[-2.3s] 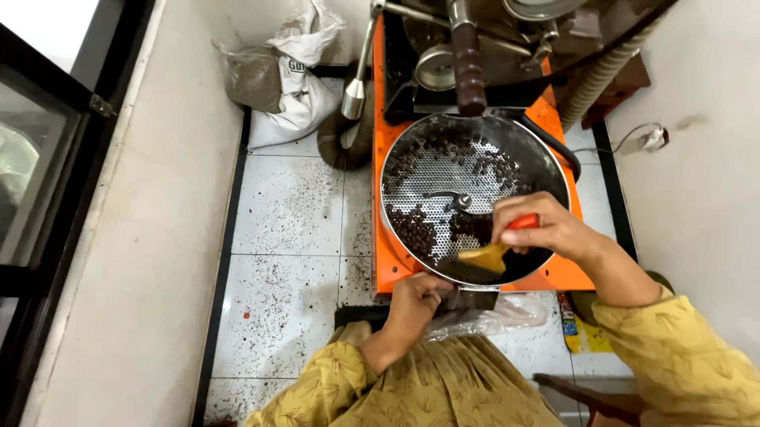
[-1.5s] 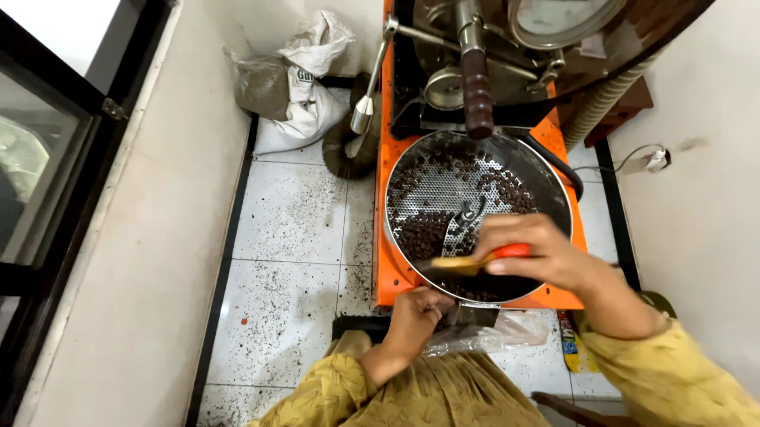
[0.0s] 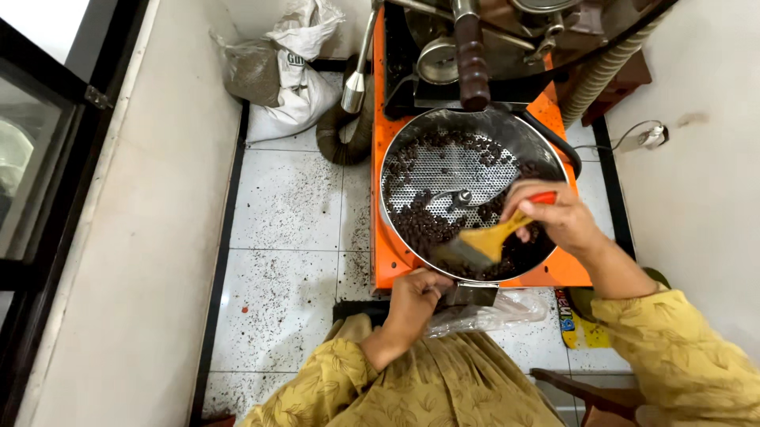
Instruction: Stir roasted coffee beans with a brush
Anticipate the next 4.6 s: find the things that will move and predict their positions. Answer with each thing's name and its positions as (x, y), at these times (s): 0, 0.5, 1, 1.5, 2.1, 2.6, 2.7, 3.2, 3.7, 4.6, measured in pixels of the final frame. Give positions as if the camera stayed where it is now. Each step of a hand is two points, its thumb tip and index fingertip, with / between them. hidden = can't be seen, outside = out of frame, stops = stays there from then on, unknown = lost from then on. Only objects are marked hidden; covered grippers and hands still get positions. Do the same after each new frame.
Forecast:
yellow paintbrush with red handle tip: (492, 238) (467, 222) (476, 247) (446, 197) (540, 186) (496, 256) (492, 250) (481, 232) (447, 162) (510, 252)
right hand: (517, 208)/(504, 219) (490, 219)/(481, 218) (497, 240)/(483, 242) (457, 186)/(455, 192) (549, 187)/(554, 187) (507, 242)/(504, 250) (510, 226)/(502, 235) (504, 206)/(498, 210) (460, 156)/(462, 154) (533, 244)/(522, 249)

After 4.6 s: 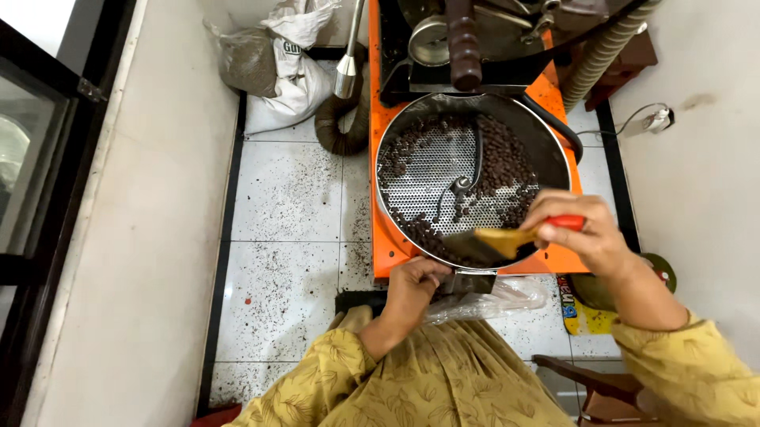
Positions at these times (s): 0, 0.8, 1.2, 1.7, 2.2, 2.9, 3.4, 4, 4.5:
yellow paintbrush with red handle tip: (508, 240) (488, 215) (463, 168) (484, 149) (502, 228) (487, 225) (431, 150) (513, 179) (486, 228)
right hand: (532, 231)/(521, 236) (534, 170)/(520, 184) (497, 188)/(484, 172) (484, 177)/(480, 157) (511, 200)/(506, 213) (499, 189)/(495, 204) (442, 143)/(443, 145) (526, 185)/(532, 184) (508, 194)/(498, 207)

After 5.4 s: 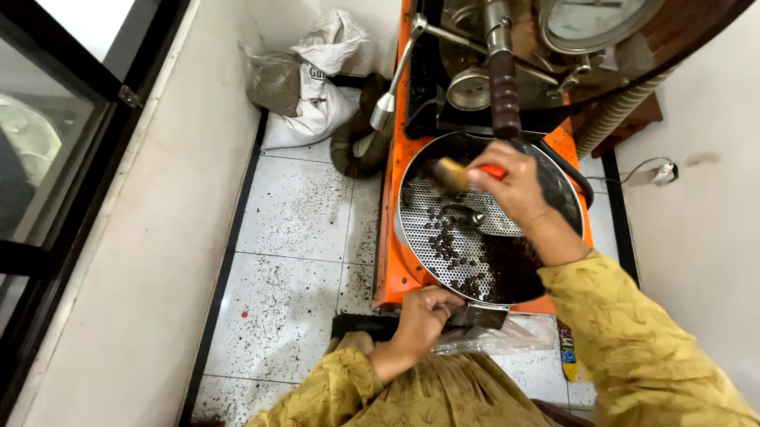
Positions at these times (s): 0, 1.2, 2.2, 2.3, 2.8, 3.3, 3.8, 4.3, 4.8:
yellow paintbrush with red handle tip: (456, 174) (501, 253) (488, 262) (490, 274) (451, 194) (521, 198) (512, 269) (490, 270) (502, 180)
right hand: (467, 172)/(467, 172) (528, 248)/(518, 250) (500, 248)/(497, 255) (496, 262)/(497, 268) (467, 189)/(463, 190) (527, 218)/(534, 210) (540, 250)/(526, 255) (506, 274)/(496, 275) (509, 198)/(510, 190)

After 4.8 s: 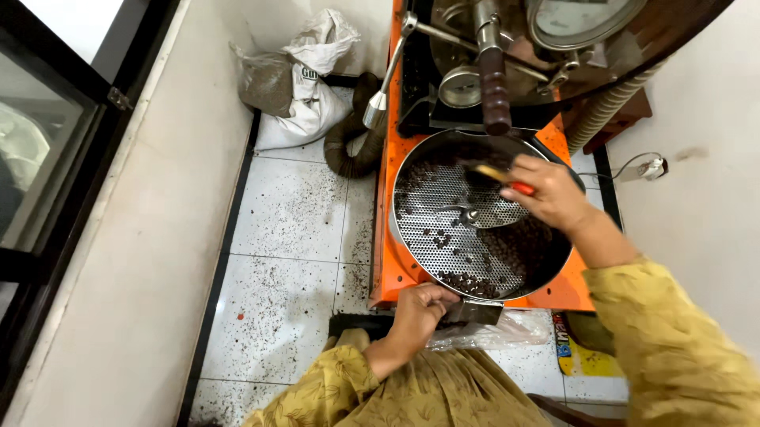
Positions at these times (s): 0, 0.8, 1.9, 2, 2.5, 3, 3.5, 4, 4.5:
yellow paintbrush with red handle tip: (494, 176) (528, 221) (508, 254) (501, 247) (487, 261) (480, 167) (537, 221) (489, 258) (506, 268)
right hand: (502, 192)/(503, 185) (530, 246)/(535, 236) (511, 225)/(506, 231) (510, 222)/(504, 224) (492, 251)/(486, 257) (492, 170)/(495, 167) (552, 225)/(550, 225) (504, 258)/(500, 261) (518, 268)/(520, 279)

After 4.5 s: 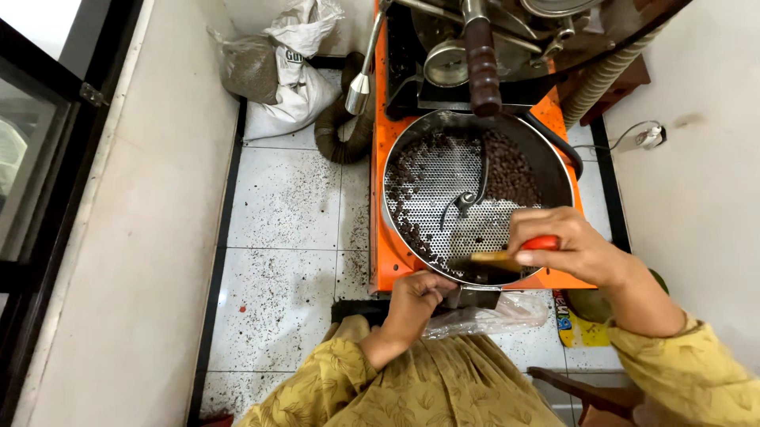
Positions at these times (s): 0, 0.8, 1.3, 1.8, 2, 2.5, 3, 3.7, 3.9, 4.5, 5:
yellow paintbrush with red handle tip: (499, 257) (527, 182) (447, 207) (480, 139) (509, 177) (501, 260) (480, 264) (495, 238) (493, 260) (489, 146) (514, 249)
right hand: (510, 258)/(513, 268) (534, 197)/(540, 191) (471, 200)/(466, 199) (482, 144)/(489, 140) (509, 199)/(510, 183) (523, 245)/(509, 252) (494, 260)/(489, 262) (521, 244)/(509, 245) (509, 252)/(503, 253) (497, 159)/(502, 153) (540, 242)/(532, 245)

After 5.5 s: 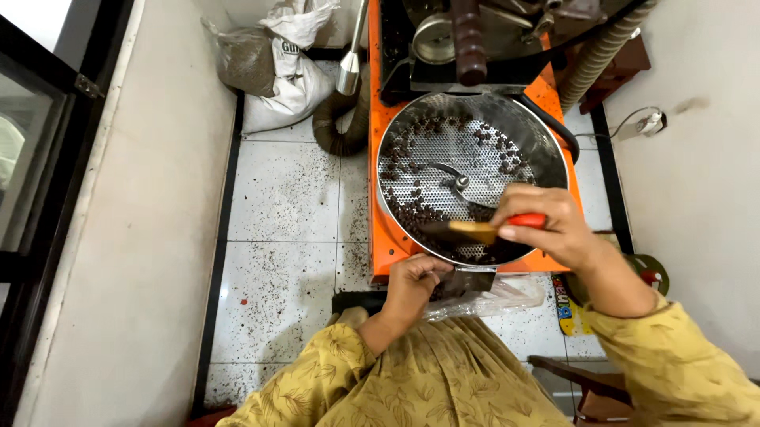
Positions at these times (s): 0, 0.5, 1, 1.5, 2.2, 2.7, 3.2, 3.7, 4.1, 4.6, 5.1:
yellow paintbrush with red handle tip: (476, 230) (441, 215) (416, 178) (490, 117) (494, 237) (470, 238) (417, 172) (499, 184) (500, 239) (484, 226) (484, 211)
right hand: (494, 234)/(492, 235) (466, 228)/(462, 228) (435, 174)/(431, 178) (514, 111)/(512, 108) (516, 233)/(504, 235) (484, 225)/(479, 234) (433, 161)/(431, 169) (507, 200)/(504, 189) (522, 223)/(512, 228) (509, 186)/(504, 197) (516, 176)/(504, 187)

